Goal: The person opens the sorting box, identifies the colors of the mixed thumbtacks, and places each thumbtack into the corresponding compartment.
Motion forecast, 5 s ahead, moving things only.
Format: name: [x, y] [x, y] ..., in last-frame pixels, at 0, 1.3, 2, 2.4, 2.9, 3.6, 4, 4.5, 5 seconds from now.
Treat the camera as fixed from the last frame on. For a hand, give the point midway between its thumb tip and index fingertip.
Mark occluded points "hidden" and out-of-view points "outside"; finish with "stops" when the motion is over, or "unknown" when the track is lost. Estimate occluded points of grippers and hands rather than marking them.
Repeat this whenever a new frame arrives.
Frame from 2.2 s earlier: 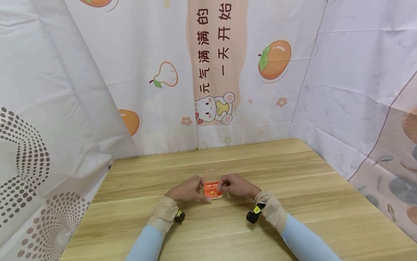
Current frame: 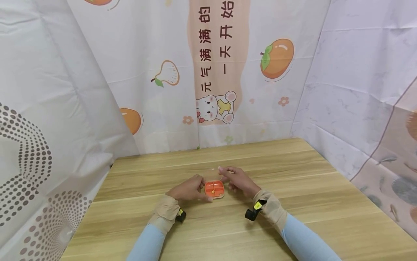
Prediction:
clear hinged lid of the orange sorting box: [212, 174] [213, 176] [213, 178] [214, 180] [214, 181] [214, 185] [214, 186] stops
right hand: [223, 173] [224, 176] [224, 178] [224, 180] [224, 182] [224, 187] [224, 189] stops

